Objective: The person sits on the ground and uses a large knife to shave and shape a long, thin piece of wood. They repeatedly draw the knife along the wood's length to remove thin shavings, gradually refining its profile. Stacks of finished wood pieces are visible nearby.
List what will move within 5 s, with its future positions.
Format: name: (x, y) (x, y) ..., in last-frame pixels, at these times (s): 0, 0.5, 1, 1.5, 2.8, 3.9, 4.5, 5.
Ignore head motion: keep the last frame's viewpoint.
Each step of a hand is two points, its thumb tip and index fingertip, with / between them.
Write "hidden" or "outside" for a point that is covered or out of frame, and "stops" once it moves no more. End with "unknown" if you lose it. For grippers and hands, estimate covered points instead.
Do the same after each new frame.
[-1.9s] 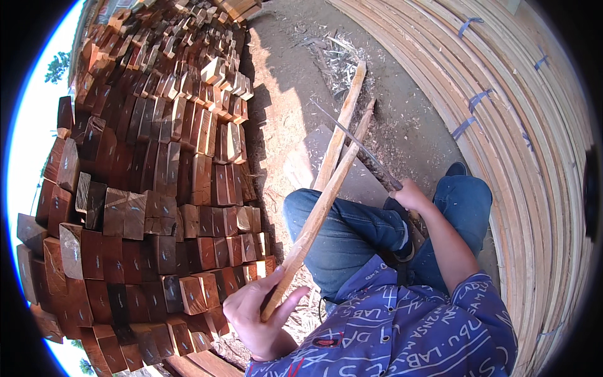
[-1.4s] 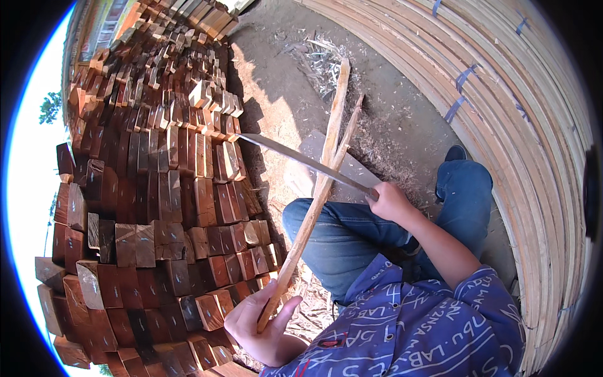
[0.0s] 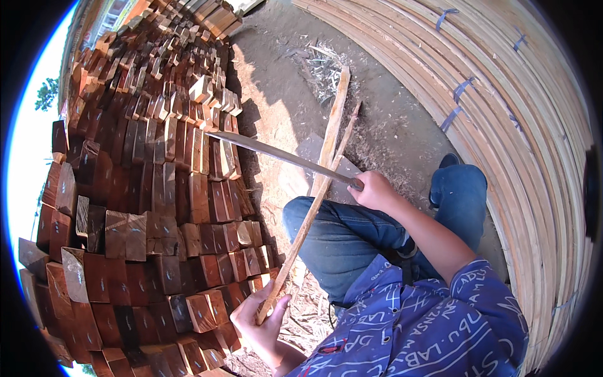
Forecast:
large machete with wooden handle: (297, 160) (312, 153) (410, 177) (378, 152) (274, 223) (285, 209) (366, 154) (357, 168)
long tapered wooden slat: (310, 217) (315, 207) (312, 202) (305, 204) (305, 222) (313, 224) (310, 214) (324, 210)
left hand: (286, 296)/(266, 287) (296, 300)/(266, 288) (283, 295)/(257, 293) (278, 289)/(249, 279) (271, 289)/(269, 293) (279, 294)/(276, 296) (274, 289)/(265, 289) (314, 301)/(302, 288)
right hand: (353, 191)/(358, 188) (355, 195)/(361, 194) (404, 184)/(404, 189) (379, 181)/(387, 186) (338, 248)/(346, 242) (349, 233)/(354, 230) (383, 194)/(391, 198) (384, 211)/(391, 210)

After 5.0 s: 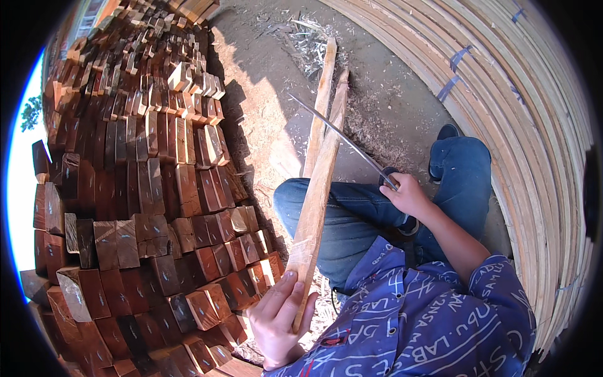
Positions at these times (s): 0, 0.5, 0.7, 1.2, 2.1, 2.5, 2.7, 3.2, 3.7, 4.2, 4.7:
large machete with wooden handle: (351, 143) (299, 178) (300, 184) (295, 206) (279, 207) (329, 130) (274, 183) (274, 212) (274, 201) (270, 212) (358, 135)
long tapered wooden slat: (317, 196) (327, 191) (326, 191) (328, 188) (323, 175) (323, 171) (326, 165) (317, 176) stops
left hand: (313, 296)/(299, 285) (323, 289)/(318, 282) (325, 288)/(319, 279) (331, 290)/(323, 283) (326, 291)/(316, 284) (330, 293)/(316, 284) (328, 292)/(315, 283) (309, 290)/(302, 279) (310, 283)/(300, 273) stops
right hand: (383, 189)/(390, 187) (368, 216)/(380, 213) (370, 212)/(379, 211) (376, 217)/(381, 214) (374, 219)/(384, 215) (383, 197)/(397, 201) (366, 213)/(376, 212) (366, 226)/(369, 221) (361, 223)/(365, 220) (363, 220)/(366, 217) (394, 177)/(399, 177)

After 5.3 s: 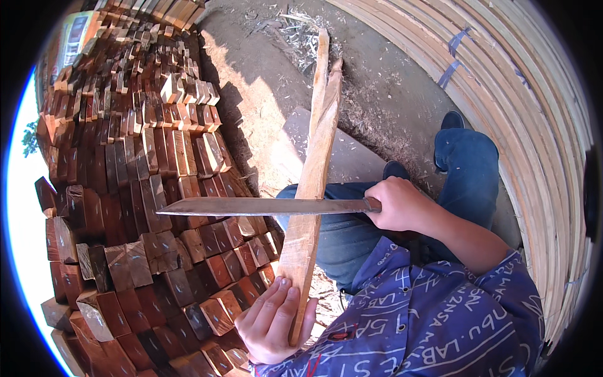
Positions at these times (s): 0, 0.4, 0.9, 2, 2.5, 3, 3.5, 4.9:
large machete with wooden handle: (281, 206) (284, 197) (296, 192) (287, 196) (337, 142) (351, 154) (391, 163) (367, 181)
long tapered wooden slat: (311, 188) (310, 194) (311, 203) (310, 191) (305, 189) (295, 204) (288, 200) (354, 260)
left hand: (311, 298)/(293, 289) (311, 296)/(296, 286) (319, 297)/(305, 289) (313, 292)/(297, 285) (315, 291)/(300, 284) (306, 288)/(292, 283) (267, 270)/(266, 264) (319, 338)/(310, 322)
right hand: (372, 213)/(374, 208) (368, 213)/(375, 211) (376, 208)/(380, 207) (372, 211)/(380, 206) (386, 183)/(395, 171) (395, 208)/(396, 200) (412, 222)/(416, 212) (415, 259)/(418, 238)

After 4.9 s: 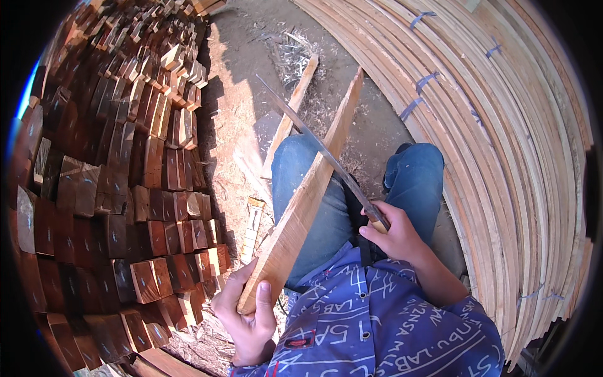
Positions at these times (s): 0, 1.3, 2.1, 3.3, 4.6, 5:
large machete with wooden handle: (325, 153) (311, 139) (238, 218) (293, 142) (333, 98) (323, 135)
long tapered wooden slat: (309, 193) (310, 181) (299, 180) (297, 178) (301, 175) (296, 179)
left hand: (263, 281)/(254, 263) (264, 287)/(245, 279) (242, 277)/(228, 276) (215, 276)/(215, 280) (239, 272)/(234, 271) (234, 268)/(232, 274)
right hand: (361, 229)/(364, 214) (366, 193)/(377, 199) (332, 221)/(351, 212) (333, 191)/(350, 198) (350, 161)/(358, 167) (344, 186)/(354, 189)

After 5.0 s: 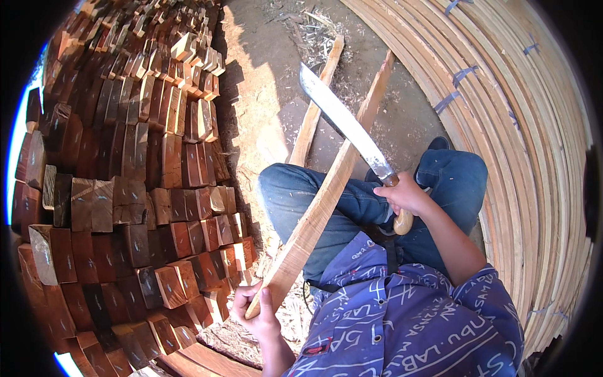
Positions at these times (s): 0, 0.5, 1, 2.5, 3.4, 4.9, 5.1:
large machete with wooden handle: (356, 134) (368, 142) (355, 136) (314, 170) (295, 179) (281, 182) (277, 194)
long tapered wooden slat: (329, 191) (327, 191) (330, 188) (334, 195) (331, 202) (331, 208) (329, 209)
left hand: (264, 288)/(261, 292) (260, 287)/(258, 289) (259, 292)/(251, 294) (274, 301)/(257, 304) (273, 297)/(261, 298) (272, 302)/(258, 298) (272, 307)/(257, 304)
right hand: (377, 191)/(388, 195) (384, 196)/(397, 198) (379, 190)/(388, 189) (386, 202)/(394, 196) (373, 198)/(378, 191) (360, 220)/(366, 213) (363, 221)/(367, 214)

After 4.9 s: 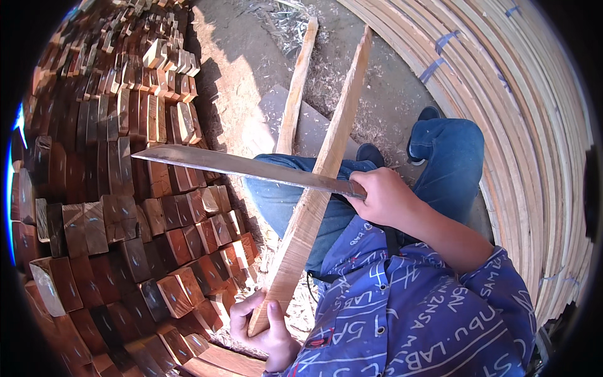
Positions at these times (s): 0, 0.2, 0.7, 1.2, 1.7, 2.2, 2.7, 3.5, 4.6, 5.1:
large machete with wooden handle: (264, 171) (261, 184) (275, 162) (274, 160) (279, 159) (266, 171) (241, 233) (249, 199) (297, 131) (386, 65)
left hand: (269, 299)/(254, 297) (269, 305)/(254, 303) (268, 298)/(255, 298) (267, 295)/(253, 295) (263, 293)/(250, 293) (266, 294)/(253, 294) (270, 297)/(254, 296) (260, 289)/(248, 290) (264, 293)/(248, 292) (261, 296)/(245, 293)
right hand: (353, 200)/(359, 191) (357, 200)/(360, 192) (363, 188)/(367, 183) (360, 186)/(365, 183) (359, 192)/(363, 186) (353, 202)/(356, 192) (350, 205)/(354, 196) (351, 204)/(354, 194) (372, 165)/(376, 156) (400, 112)/(407, 118)

